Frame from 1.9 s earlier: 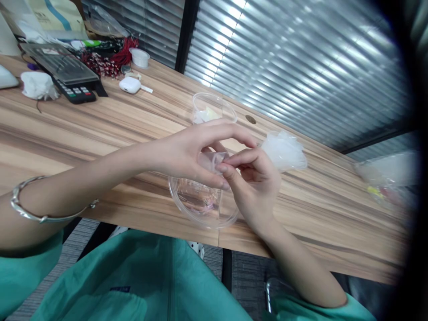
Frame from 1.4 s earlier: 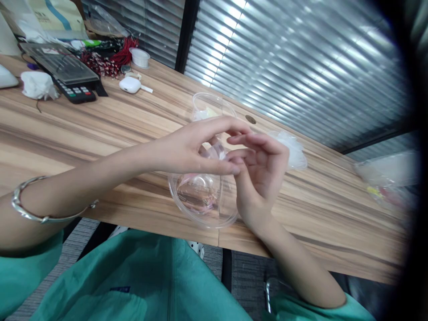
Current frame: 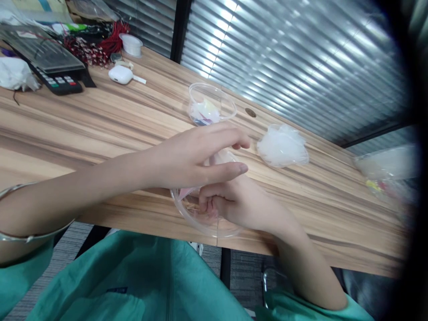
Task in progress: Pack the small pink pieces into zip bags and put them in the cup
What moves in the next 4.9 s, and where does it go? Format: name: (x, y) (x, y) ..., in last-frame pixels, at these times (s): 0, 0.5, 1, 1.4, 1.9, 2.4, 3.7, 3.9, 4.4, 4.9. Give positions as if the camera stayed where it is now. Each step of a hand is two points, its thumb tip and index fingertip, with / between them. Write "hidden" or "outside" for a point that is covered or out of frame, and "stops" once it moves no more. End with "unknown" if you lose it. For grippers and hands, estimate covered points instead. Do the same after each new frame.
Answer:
small clear zip bag with pink pieces: (194, 189) (194, 192) (194, 200) (194, 201) (202, 187) (200, 188) (214, 174) stops
left hand: (245, 168)/(250, 155) (247, 175)/(249, 162) (254, 183)/(248, 171) (251, 184)/(245, 173) (256, 153)/(253, 162) (255, 158)/(251, 164) (238, 211)/(304, 99) (236, 204)/(299, 109) (231, 206)/(286, 122) (230, 205)/(283, 124)
right hand: (220, 201)/(202, 211) (223, 207)/(210, 225) (217, 233)/(207, 242) (219, 238)/(215, 242) (221, 230)/(217, 236) (210, 235)/(206, 236) (251, 154)/(251, 150) (240, 158)/(252, 154) (231, 158)/(237, 152) (232, 157)/(240, 154)

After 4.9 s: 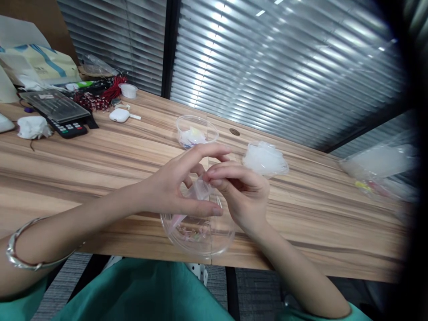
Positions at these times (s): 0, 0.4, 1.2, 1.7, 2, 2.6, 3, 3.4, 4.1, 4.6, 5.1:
small clear zip bag with pink pieces: (194, 194) (194, 195) (194, 194) (194, 193) (194, 193) (192, 196) (195, 189) stops
left hand: (213, 220)/(238, 153) (214, 222)/(240, 155) (216, 218)/(243, 156) (215, 219)/(243, 156) (217, 216)/(240, 157) (217, 218)/(242, 160) (222, 204)/(236, 158) (221, 198)/(233, 157) stops
right hand: (210, 179)/(211, 178) (211, 180)/(210, 182) (207, 183)/(211, 179) (206, 180)/(204, 179) (206, 180)/(204, 175) (202, 184)/(199, 176) (219, 168)/(211, 167) (226, 163)/(213, 165) (212, 171)/(219, 158) (212, 171)/(220, 158) (212, 172)/(219, 161)

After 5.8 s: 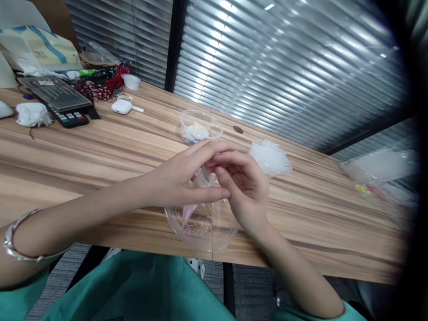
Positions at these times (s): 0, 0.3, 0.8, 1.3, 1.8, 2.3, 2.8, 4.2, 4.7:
small clear zip bag with pink pieces: (199, 184) (198, 190) (197, 209) (196, 211) (196, 213) (197, 216) stops
left hand: (230, 197)/(242, 156) (223, 179)/(238, 153) (218, 179)/(234, 160) (221, 181)/(237, 162) (218, 180)/(238, 165) (223, 184)/(238, 166) (225, 186)/(238, 171) (227, 189)/(233, 185) (227, 188)/(233, 185)
right hand: (217, 171)/(214, 160) (220, 173)/(222, 175) (204, 208)/(199, 221) (221, 220)/(207, 234) (225, 226)/(213, 248) (225, 227)/(215, 246) (233, 236)/(221, 257) (233, 272)/(220, 264) (248, 283)/(225, 264)

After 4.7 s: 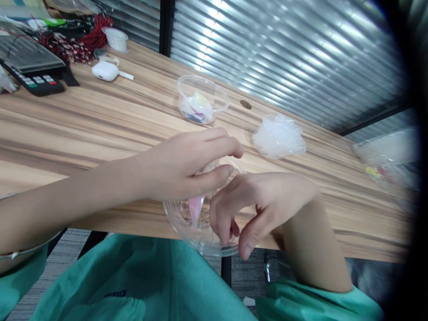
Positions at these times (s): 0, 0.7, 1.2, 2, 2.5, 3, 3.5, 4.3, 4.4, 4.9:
small clear zip bag with pink pieces: (196, 203) (198, 195) (196, 176) (200, 173) (201, 171) (196, 164) (196, 175) (196, 175) (196, 176) (199, 162)
small pink piece: hidden hidden hidden (214, 153) (219, 147) (222, 142) (224, 141) stops
left hand: (233, 169)/(239, 165) (231, 163)/(257, 145) (230, 164)/(267, 119) (231, 197)/(276, 108) (231, 188)/(261, 123) (229, 172)/(230, 140) (225, 152)/(225, 145) (219, 149)/(227, 150) (218, 149)/(225, 150) (230, 173)/(239, 133)
right hand: (253, 273)/(226, 252) (241, 238)/(239, 244) (240, 153)/(255, 133) (218, 156)/(228, 145) (225, 148)/(237, 135) (228, 150)/(247, 129) (226, 152)/(239, 131) (226, 148)/(241, 135) (227, 149)/(241, 138) (232, 144)/(244, 132)

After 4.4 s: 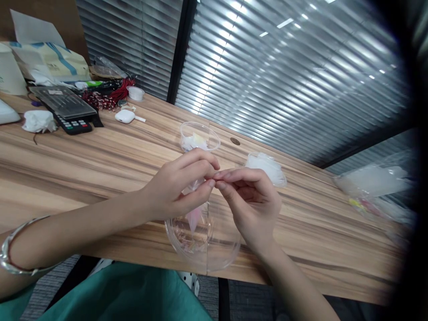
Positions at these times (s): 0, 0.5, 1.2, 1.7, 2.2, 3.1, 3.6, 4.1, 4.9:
small clear zip bag with pink pieces: (195, 205) (197, 194) (198, 200) (198, 200) (196, 184) (199, 187) (198, 187) (199, 188) (200, 198)
left hand: (211, 185)/(216, 186) (221, 203)/(225, 175) (219, 208)/(233, 174) (220, 204)/(236, 176) (203, 175)/(219, 154) (206, 180)/(224, 168) (206, 180)/(222, 167) (211, 185)/(223, 167) (208, 200)/(233, 172)
right hand: (218, 185)/(226, 180) (222, 181)/(228, 175) (216, 186)/(210, 189) (221, 185)/(213, 185) (200, 221)/(187, 233) (190, 229)/(180, 238) (187, 230)/(183, 236) (209, 217)/(211, 217) (202, 193)/(196, 197)

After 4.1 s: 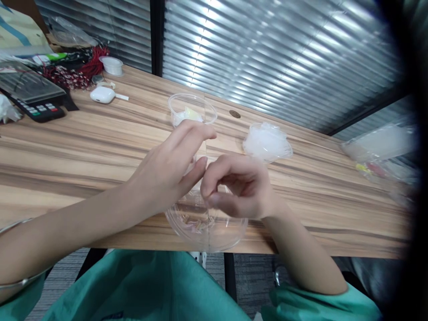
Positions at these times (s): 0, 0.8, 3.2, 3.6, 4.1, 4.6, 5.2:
small clear zip bag with pink pieces: (192, 168) (194, 179) (191, 174) (192, 174) (194, 177) (193, 177) (189, 174)
left hand: (206, 163)/(218, 141) (205, 179)/(231, 144) (197, 170)/(215, 161) (200, 169)/(214, 162) (204, 172)/(218, 168) (205, 173)/(216, 169) (206, 167)/(215, 161)
right hand: (204, 199)/(206, 199) (196, 173)/(190, 178) (201, 221)/(204, 238) (207, 219)/(218, 227) (209, 234)/(204, 246) (202, 233)/(212, 242) (213, 228)/(221, 249)

